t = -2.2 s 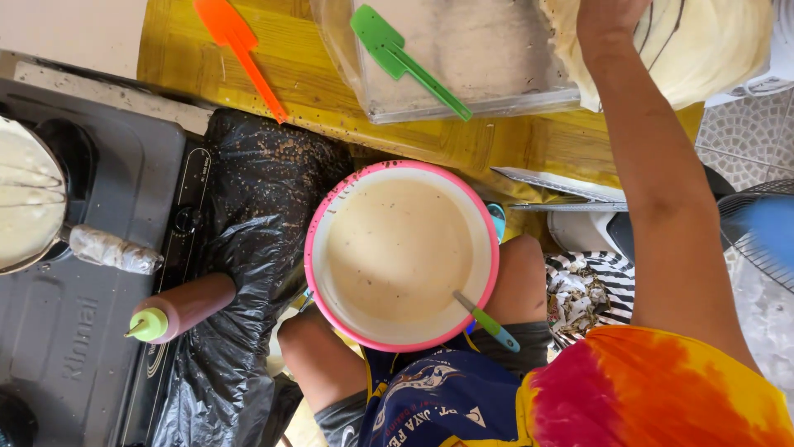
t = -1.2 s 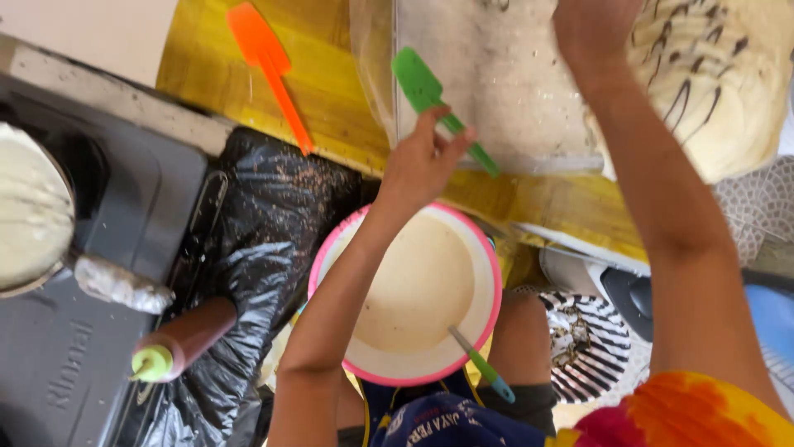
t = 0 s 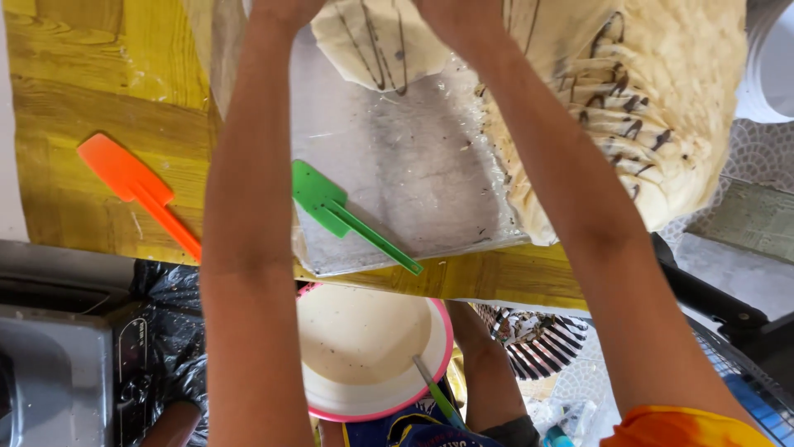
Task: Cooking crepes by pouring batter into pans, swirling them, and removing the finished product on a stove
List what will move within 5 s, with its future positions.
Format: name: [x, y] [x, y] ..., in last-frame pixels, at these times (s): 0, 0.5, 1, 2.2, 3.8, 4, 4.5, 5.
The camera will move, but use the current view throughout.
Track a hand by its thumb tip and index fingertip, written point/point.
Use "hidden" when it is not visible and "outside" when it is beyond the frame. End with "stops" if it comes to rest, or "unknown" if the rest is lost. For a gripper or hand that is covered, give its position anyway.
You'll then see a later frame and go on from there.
black frying pan with wrapped handle: hidden hidden [391, 34] [240, 359] outside outside outside outside
squeeze bottle with green cap: [171, 426] [171, 426] [171, 426] [171, 426] [171, 426] [171, 426] [128, 441] outside
thin crepe with chocolate stripes: hidden [493, 49] [524, 58] [588, 232] stops

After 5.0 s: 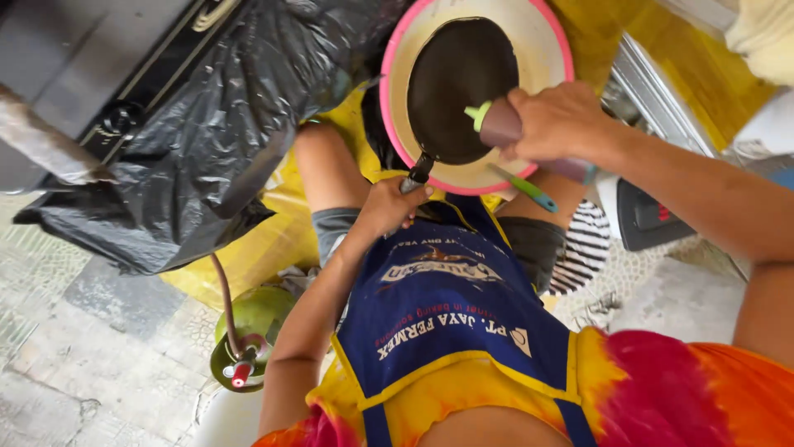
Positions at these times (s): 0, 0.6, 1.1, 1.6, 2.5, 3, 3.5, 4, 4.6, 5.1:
black frying pan with wrapped handle: [462, 89] [501, 104] [80, 89] [415, 79] [481, 76] [456, 46] [517, 45] [541, 110] [527, 91] [524, 102]
squeeze bottle with green cap: [527, 134] [578, 176] outside outside stops
ladle with green handle: [524, 187] [524, 187] [518, 184] [513, 180] [544, 118] [557, 65] [539, 104] [562, 102] [563, 92] [516, 164]
left hand: [432, 187]/[412, 203] [461, 200]/[444, 211] [295, 253]/[283, 261] [396, 216]/[377, 228] [430, 140]/[408, 160] [409, 139]/[406, 155] [481, 140]/[465, 154] [479, 190]/[461, 191] [465, 182]/[447, 184] [411, 156]/[409, 164]
right hand: [497, 150]/[520, 101] [551, 179]/[580, 142] [309, 27]/outside [528, 187]/[531, 179] [611, 172]/[614, 137] [614, 140]/[627, 99] [605, 175]/[612, 144] [603, 176]/[618, 150] [606, 167]/[623, 141] [553, 190]/[549, 182]

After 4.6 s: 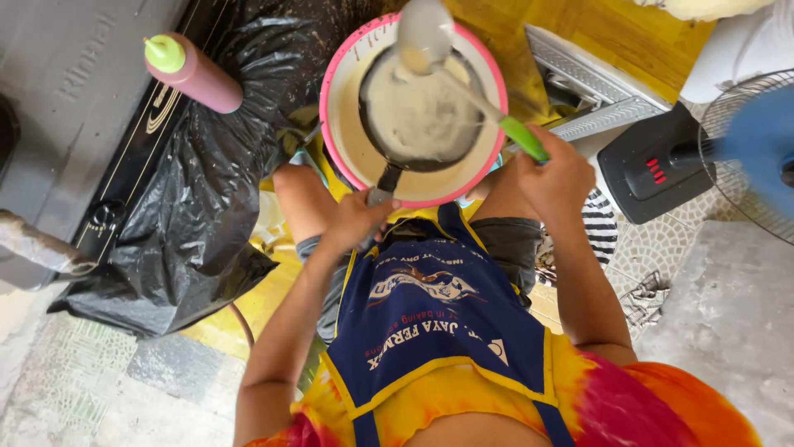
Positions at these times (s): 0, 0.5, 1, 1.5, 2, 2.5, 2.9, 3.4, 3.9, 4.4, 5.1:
black frying pan with wrapped handle: [422, 108] [416, 119] [415, 110] [373, 102] outside outside outside outside hidden hidden hidden
black frying pan with wrapped handle: hidden hidden hidden outside outside outside outside outside [92, 30] [152, 161] [426, 134]
squeeze bottle with green cap: [195, 75] [195, 75] [195, 75] [195, 75] [195, 75] [195, 75] [195, 75] [195, 75] [220, 57] [245, 39] [494, 180]
ladle with green handle: [474, 97] [472, 169] [468, 183] [480, 189] stops
left hand: [395, 200]/[384, 205] [334, 190]/[336, 197] [344, 191]/[349, 196] [368, 189]/[353, 198] outside outside [312, 58]/[363, 78] [394, 105]/[398, 104] [305, 172]/[280, 154] [252, 258]/[253, 275] [403, 220]/[397, 226]
right hand: [523, 154]/[529, 126] [501, 185]/[500, 179] [479, 198]/[480, 182] outside outside outside outside outside [292, 123]/[278, 140] [242, 64]/[245, 18] [463, 190]/[486, 156]

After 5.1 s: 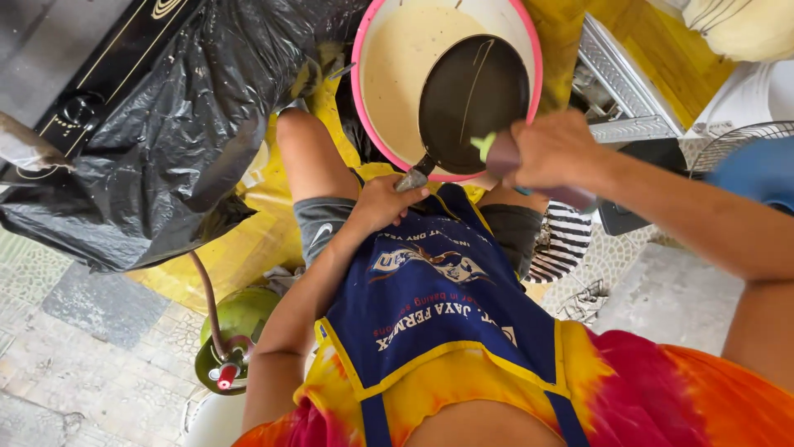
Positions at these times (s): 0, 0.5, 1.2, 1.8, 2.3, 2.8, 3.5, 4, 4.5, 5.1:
black frying pan with wrapped handle: [474, 104] [405, 67] [274, 51] [417, 62] [446, 52] [409, 38] [471, 74] [486, 80] [498, 86] [459, 78]
squeeze bottle with green cap: [536, 168] [541, 55] outside stops
ladle with green handle: [492, 175] [492, 175] [514, 146] [536, 116] [498, 86] [499, 37] [511, 74] [525, 83] [517, 76] [484, 156]
left hand: [428, 191]/[416, 196] [370, 189]/[364, 197] [313, 221]/[300, 229] [364, 150]/[332, 153] [393, 117]/[374, 141] [363, 128]/[373, 147] [424, 136]/[409, 155] [421, 168]/[409, 178] [424, 168]/[414, 179] [375, 141]/[360, 142]
right hand: [502, 172]/[530, 142] [504, 43]/[553, 16] [395, 109]/[397, 78] [584, 136]/[579, 134] [565, 138]/[562, 97] [559, 101]/[562, 56] [552, 138]/[560, 109] [564, 153]/[580, 126] [550, 137]/[566, 110] [511, 181]/[514, 171]

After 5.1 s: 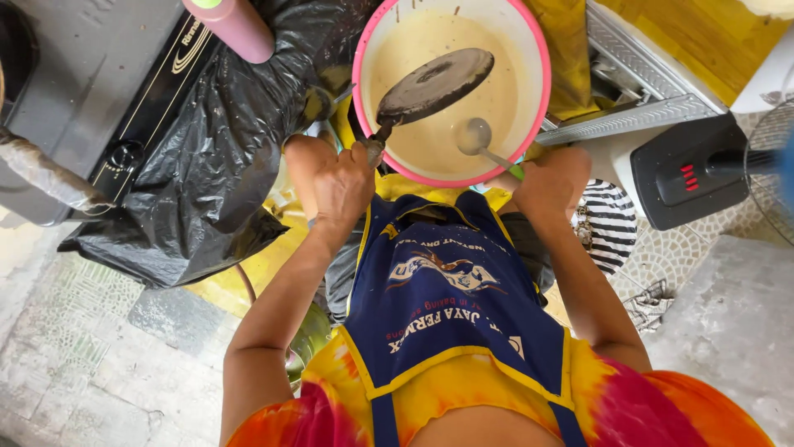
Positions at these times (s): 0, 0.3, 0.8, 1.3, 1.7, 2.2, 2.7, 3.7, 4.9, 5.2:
black frying pan with wrapped handle: [435, 86] [442, 82] [404, 95] [80, 13] outside hidden hidden [60, 192] stops
black frying pan with wrapped handle: [47, 174] [47, 174] [47, 174] outside outside outside outside [93, 136] [461, 101] [346, 81]
squeeze bottle with green cap: [232, 25] [232, 25] [232, 25] [232, 25] [232, 25] [232, 25] [232, 25] [232, 25] [543, 172] [476, 32]
ladle with green handle: [494, 156] [491, 170] [498, 176] [506, 183] [511, 188] stops
thin crepe with chocolate stripes: outside outside outside [45, 14] outside outside outside stops
left hand: [368, 153]/[355, 155] [364, 155]/[361, 149] [379, 178]/[369, 175] [187, 175]/[199, 183] [35, 166]/[76, 167] [177, 214]/[221, 201] [256, 184]/[291, 185] [253, 248]/[242, 242] [418, 202]/[404, 219] [337, 221]/[336, 238]
right hand: [520, 179]/[525, 168] [507, 189]/[507, 177] [235, 193]/[237, 180] outside [362, 31]/[300, 19] outside outside [246, 78]/[267, 2] [514, 172]/[537, 139] [442, 32]/outside

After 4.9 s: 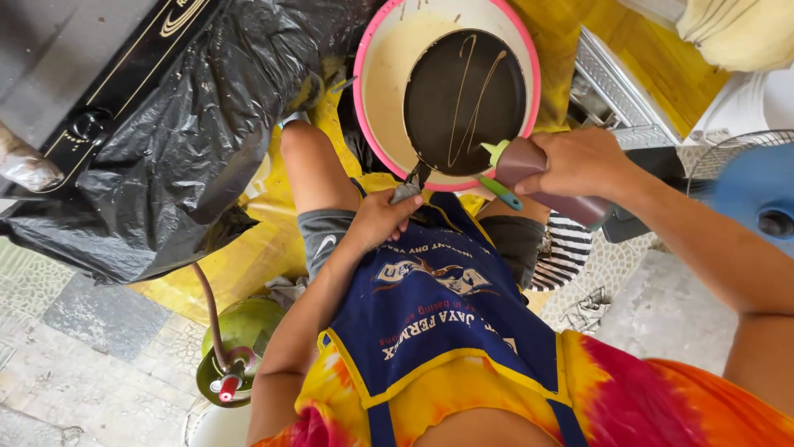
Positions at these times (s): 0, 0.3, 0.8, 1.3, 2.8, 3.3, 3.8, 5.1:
black frying pan with wrapped handle: [465, 103] [353, 68] [62, 89] [421, 99] [398, 41] [463, 104] [488, 83] [465, 80]
squeeze bottle with green cap: [546, 178] [502, 37] outside stops
ladle with green handle: [499, 191] [499, 191] [501, 173] [503, 152] [492, 78] [504, 91] [524, 94] [484, 181]
left hand: [421, 199]/[406, 216] [340, 214]/[336, 232] [253, 260]/[260, 274] [379, 188]/[363, 206] [400, 162]/[401, 176] [421, 155]/[406, 174] [428, 183]/[416, 191] [386, 161]/[373, 160]
right hand: [520, 176]/[539, 146] [469, 32]/outside [282, 78]/[304, 1] [520, 163]/[523, 169] [563, 148]/[555, 114] [546, 157]/[556, 125] [576, 165]/[586, 134] [495, 183]/[498, 162]

